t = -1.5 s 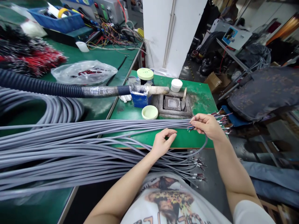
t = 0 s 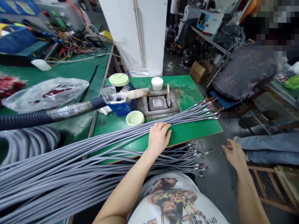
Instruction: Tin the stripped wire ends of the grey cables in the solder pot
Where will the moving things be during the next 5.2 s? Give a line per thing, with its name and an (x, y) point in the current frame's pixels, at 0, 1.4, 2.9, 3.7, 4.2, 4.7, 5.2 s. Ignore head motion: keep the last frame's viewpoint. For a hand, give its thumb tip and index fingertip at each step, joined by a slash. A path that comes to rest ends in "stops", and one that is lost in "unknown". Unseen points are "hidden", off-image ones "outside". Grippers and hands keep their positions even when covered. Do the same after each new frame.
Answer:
grey cable with stripped wire ends: hidden (189, 136) (161, 131) (166, 154) (161, 140) (161, 142) (166, 136)
left hand: (170, 131)/(171, 127) (177, 143)/(176, 144) (151, 124)/(155, 127) (146, 138)/(148, 139) (146, 144)/(147, 142) stops
right hand: (222, 144)/(225, 139) (188, 114)/(183, 111) (153, 130)/(150, 119) (140, 121)/(146, 124) (133, 113)/(138, 113) (135, 111)/(141, 111) (159, 98)/(162, 100)

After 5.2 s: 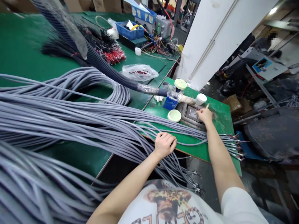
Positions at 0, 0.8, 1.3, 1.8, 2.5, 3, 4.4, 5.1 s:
grey cable with stripped wire ends: (189, 144) (189, 147) (186, 146) (189, 144) (190, 145) (192, 167) (206, 174) (200, 170)
left hand: (175, 140)/(177, 140) (175, 141)/(177, 140) (175, 141)/(176, 140) (175, 140)/(176, 139) (176, 140)/(176, 139) (188, 140)/(189, 134) (199, 152)/(203, 152) (198, 150)/(198, 150)
right hand: (197, 112)/(199, 115) (186, 109)/(189, 113) (175, 112)/(177, 114) (195, 109)/(198, 113) (196, 110)/(199, 113) (189, 136)/(191, 141) (199, 140)/(195, 144) (196, 142)/(197, 139)

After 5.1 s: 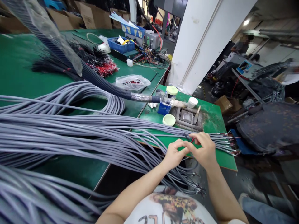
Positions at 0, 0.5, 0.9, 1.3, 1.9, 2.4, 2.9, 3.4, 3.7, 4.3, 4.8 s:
grey cable with stripped wire ends: (194, 167) (192, 169) (194, 170) (193, 171) (195, 173) (187, 165) (189, 163) (191, 163) (191, 162) (195, 167) (203, 149)
left hand: (191, 149)/(192, 149) (191, 153)/(191, 154) (193, 157)/(194, 160) (192, 157)/(193, 161) (190, 157)/(191, 160) (183, 149)/(184, 148) (184, 147)/(185, 147) (187, 148)/(187, 148) (187, 148)/(187, 148) (182, 141)/(184, 143) (185, 152)/(188, 148)
right hand: (189, 141)/(190, 139) (223, 129)/(216, 132) (192, 148)/(189, 146) (197, 132)/(201, 140) (186, 147)/(185, 150) (187, 143)/(185, 141) (188, 142)/(186, 141) (185, 138)/(184, 138) (185, 136)/(185, 138) (187, 156)/(181, 150) (191, 116)/(188, 115)

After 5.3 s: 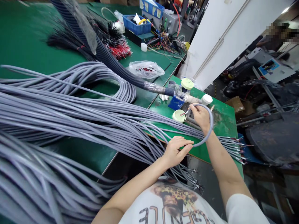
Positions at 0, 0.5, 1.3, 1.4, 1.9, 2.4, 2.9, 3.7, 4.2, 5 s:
grey cable with stripped wire ends: (206, 138) (202, 136) (204, 132) (204, 132) (214, 150) (201, 166) (208, 174) (196, 160) (194, 158) (207, 164)
left hand: (191, 147)/(195, 145) (190, 144)/(193, 143) (190, 142)/(194, 137) (190, 141)/(194, 136) (192, 139)/(195, 138) (198, 149)/(199, 156) (208, 162)/(205, 168) (194, 147)/(191, 146) (191, 143)/(188, 142) (195, 139)/(191, 140)
right hand: (192, 106)/(189, 107) (187, 105)/(185, 107) (208, 106)/(207, 107) (208, 106)/(207, 108) (214, 112)/(210, 110) (203, 173)/(199, 170) (205, 168)/(202, 172) (192, 159)/(192, 164) (189, 154)/(187, 154) (196, 137)/(196, 138)

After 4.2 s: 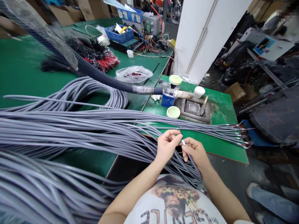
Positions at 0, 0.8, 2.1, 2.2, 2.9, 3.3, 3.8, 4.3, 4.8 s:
grey cable with stripped wire ends: (187, 148) (200, 152) (205, 142) (204, 142) (206, 144) (205, 142) (208, 142) (210, 152) (212, 158)
left hand: (181, 134)/(180, 134) (186, 130)/(184, 132) (185, 127)/(185, 129) (185, 127)/(185, 129) (185, 128)/(185, 130) (185, 128)/(185, 129) (185, 128)/(185, 129) (186, 132)/(185, 132) (190, 137)/(189, 138)
right hand: (182, 146)/(181, 146) (187, 128)/(188, 130) (197, 108)/(198, 109) (197, 108)/(198, 109) (198, 108)/(200, 109) (197, 108)/(199, 109) (196, 107)/(198, 109) (197, 123)/(195, 128) (200, 132)/(198, 138)

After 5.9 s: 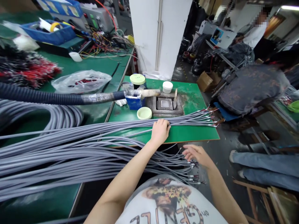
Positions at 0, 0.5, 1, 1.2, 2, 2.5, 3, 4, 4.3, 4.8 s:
grey cable with stripped wire ends: hidden (179, 133) (174, 143) (172, 143) (171, 142) (171, 141) (171, 143) (176, 138) (172, 134) (166, 131)
left hand: (170, 126)/(170, 126) (169, 142)/(170, 138) (168, 140)/(168, 140) (162, 135)/(162, 136) (162, 134)/(161, 135) (162, 133)/(160, 132) (161, 135)/(160, 136) (164, 135)/(164, 137) (161, 135)/(161, 137) (156, 133)/(157, 134)
right hand: (189, 148)/(184, 147) (182, 142)/(176, 136) (173, 146)/(170, 145) (172, 146)/(169, 146) (171, 146)/(168, 147) (171, 143)/(168, 146) (170, 145)/(167, 147) (167, 135)/(162, 132) (163, 134)/(161, 136) (157, 131)/(157, 131)

